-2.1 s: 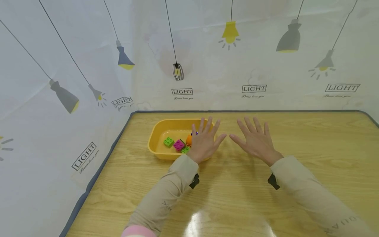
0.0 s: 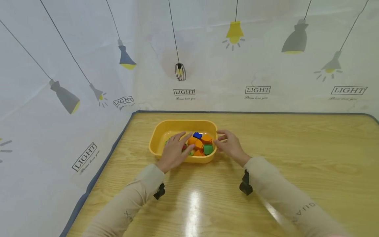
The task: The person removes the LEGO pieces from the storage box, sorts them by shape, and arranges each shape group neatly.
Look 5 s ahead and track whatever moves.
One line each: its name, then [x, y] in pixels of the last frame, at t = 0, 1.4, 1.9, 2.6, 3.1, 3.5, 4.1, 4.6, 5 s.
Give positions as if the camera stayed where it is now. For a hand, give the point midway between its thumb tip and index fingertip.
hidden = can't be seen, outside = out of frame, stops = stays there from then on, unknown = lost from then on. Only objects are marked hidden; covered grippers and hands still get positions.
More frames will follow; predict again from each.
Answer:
left hand: [194, 139] [209, 135] [210, 135] [209, 138] [209, 138] [210, 139] [209, 138] [206, 135] [204, 137]

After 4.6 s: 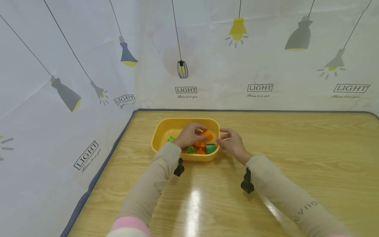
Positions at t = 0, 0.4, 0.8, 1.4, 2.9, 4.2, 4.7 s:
orange curved LEGO brick: [207, 136] [206, 138] [206, 144] [210, 161] [212, 177] [211, 174] [212, 173]
left hand: [208, 133] [207, 135] [205, 140] [208, 155] [211, 170] stops

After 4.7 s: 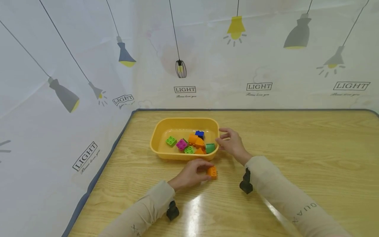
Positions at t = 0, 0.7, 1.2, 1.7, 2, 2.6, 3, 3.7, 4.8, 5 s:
left hand: [212, 169] [212, 169] [207, 165] [208, 154] [208, 145] [207, 139] [205, 139] [204, 141] [202, 140] [201, 140]

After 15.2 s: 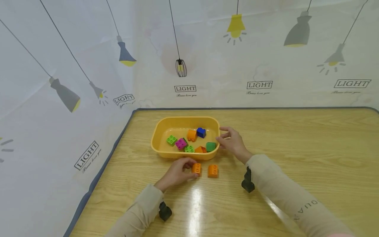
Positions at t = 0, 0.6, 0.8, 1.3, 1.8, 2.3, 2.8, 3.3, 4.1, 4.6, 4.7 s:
left hand: [198, 167] [198, 168] [198, 167] [198, 167] [193, 162] [205, 150] [209, 143] [205, 143] stops

